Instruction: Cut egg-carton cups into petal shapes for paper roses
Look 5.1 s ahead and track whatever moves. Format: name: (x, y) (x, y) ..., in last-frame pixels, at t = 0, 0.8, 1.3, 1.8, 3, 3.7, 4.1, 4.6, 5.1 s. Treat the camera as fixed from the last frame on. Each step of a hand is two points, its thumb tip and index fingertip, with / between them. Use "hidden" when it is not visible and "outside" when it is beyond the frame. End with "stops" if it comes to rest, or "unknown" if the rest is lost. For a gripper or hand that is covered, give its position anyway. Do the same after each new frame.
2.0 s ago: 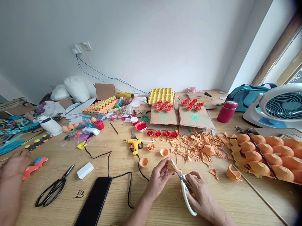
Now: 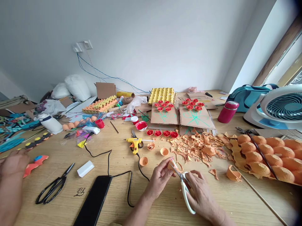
curved orange carton strip: (180, 166) hidden hidden hidden (176, 177) stops
left hand: (173, 170)/(174, 158) (169, 167)/(171, 158) (172, 169)/(173, 158) (170, 168)/(170, 156) (167, 165)/(168, 154) (166, 163)/(170, 157) (172, 168)/(170, 159) (175, 173)/(171, 163) (176, 175)/(171, 164)

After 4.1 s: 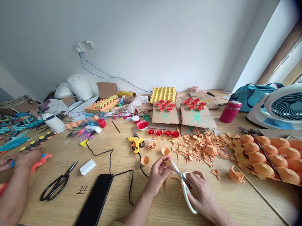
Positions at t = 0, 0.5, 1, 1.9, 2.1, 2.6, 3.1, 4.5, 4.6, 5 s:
white-handled scissors: (183, 180) (183, 180) (183, 180) (184, 181) (185, 179) (190, 177) (184, 179) (185, 179) (187, 177) (191, 175)
left hand: (173, 168)/(171, 158) (176, 173)/(172, 162) (177, 175)/(173, 164) (176, 173)/(172, 162) (174, 170)/(172, 159) (166, 162)/(171, 157) (169, 164)/(170, 161) (171, 167)/(173, 160) (170, 166)/(173, 159) (171, 170)/(172, 156)
right hand: (183, 186)/(187, 189) (182, 186)/(187, 189) (182, 188)/(189, 190) (184, 186)/(190, 193) (184, 182)/(190, 189) (187, 179)/(187, 184) (184, 184)/(189, 190) (184, 183)/(190, 190) (186, 180)/(191, 188) (188, 179)/(188, 182)

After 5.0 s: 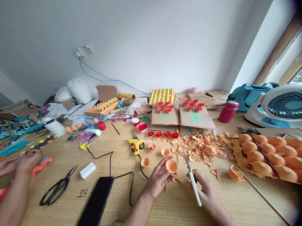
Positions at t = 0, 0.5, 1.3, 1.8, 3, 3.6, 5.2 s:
white-handled scissors: (191, 175) (190, 176) (183, 179) (183, 180) (189, 176) (188, 177) (212, 182)
left hand: (170, 171)/(172, 157) (169, 167)/(172, 157) (173, 170)/(171, 160) (173, 170)/(171, 161) (166, 163)/(170, 156) (166, 164)/(169, 158) (167, 170)/(167, 159)
right hand: (188, 179)/(188, 182) (186, 180)/(187, 183) (184, 186)/(188, 189) (184, 186)/(189, 191) (186, 180)/(190, 186) (186, 181)/(190, 187) (213, 188)/(221, 192)

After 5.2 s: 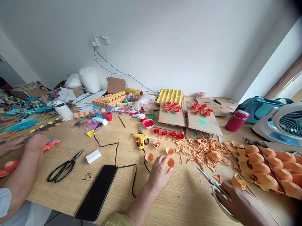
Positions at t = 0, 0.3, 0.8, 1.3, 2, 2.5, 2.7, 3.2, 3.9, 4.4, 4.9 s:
white-handled scissors: (213, 186) (200, 171) (201, 163) (197, 163) (194, 164) stops
orange egg-carton cup: (170, 163) (170, 164) (170, 163) (170, 163) (170, 163) (170, 163) (170, 163) (170, 163) (170, 163) (170, 163) (162, 158)
orange egg-carton cup: (149, 157) (149, 157) (149, 157) (150, 157) (169, 149) (169, 151) (169, 151) (160, 158) (174, 174) (177, 173) (177, 173)
orange egg-carton cup: (170, 151) (170, 151) (170, 151) (170, 151) (170, 151) (170, 152) (170, 152) (161, 159) stops
left hand: (170, 167)/(172, 157) (170, 169)/(173, 159) (145, 153)/(147, 148) (150, 159)/(152, 152) (170, 153)/(172, 147) (170, 156)/(172, 149) (170, 155)/(172, 149) (162, 161)/(163, 155) (175, 180)/(176, 169) (167, 171)/(172, 159) (163, 163)/(166, 154)
right hand: (214, 192)/(222, 197) (200, 176)/(207, 182) (197, 167)/(196, 167) (195, 168)/(194, 171) (193, 170)/(192, 173) stops

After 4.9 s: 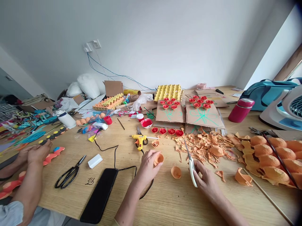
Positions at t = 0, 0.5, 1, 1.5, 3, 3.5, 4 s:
white-handled scissors: (191, 163) (191, 163) (192, 163) (195, 164) (198, 162) (206, 158) (201, 159)
orange egg-carton cup: (160, 158) (159, 161) (160, 158) (185, 170) (186, 167) (164, 159) hidden
orange egg-carton cup: (176, 172) (176, 172) (176, 172) (176, 172) (176, 172) (176, 172) (175, 164)
orange egg-carton cup: (156, 163) (158, 163) (160, 161) (186, 173) (189, 167) (195, 159) (192, 163)
left hand: (161, 163)/(164, 153) (159, 166)/(162, 156) (161, 162)/(162, 154) (191, 180)/(186, 164) (181, 172)/(187, 175) (165, 165)/(167, 164) (176, 170)/(179, 159)
right hand: (190, 168)/(191, 173) (190, 169)/(192, 174) (190, 169)/(188, 169) (192, 174)/(185, 168) (189, 173)/(189, 164) (197, 164)/(197, 162) (194, 167)/(191, 161)

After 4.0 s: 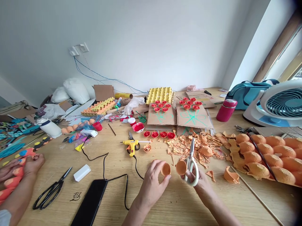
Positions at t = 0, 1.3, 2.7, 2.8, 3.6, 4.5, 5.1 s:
white-handled scissors: (191, 162) (190, 165) (190, 168) (191, 166) (192, 168) (186, 164) (187, 164)
orange egg-carton cup: (166, 169) (184, 167) (146, 164) (146, 165) (147, 167) (144, 166) (144, 166)
orange egg-carton cup: (181, 167) (183, 169) (179, 173) (181, 171) (181, 172) (165, 169) (164, 155)
left hand: (167, 175)/(170, 163) (182, 180)/(178, 161) (147, 172)/(146, 161) (145, 171)/(145, 162) (150, 175)/(152, 171) (163, 178)/(168, 175) (164, 160)/(166, 162)
right hand: (184, 170)/(182, 164) (190, 170)/(181, 171) (187, 176)/(182, 171) (188, 174)/(183, 169) (188, 176)/(182, 168) (180, 171)/(180, 169) (180, 171)/(183, 170)

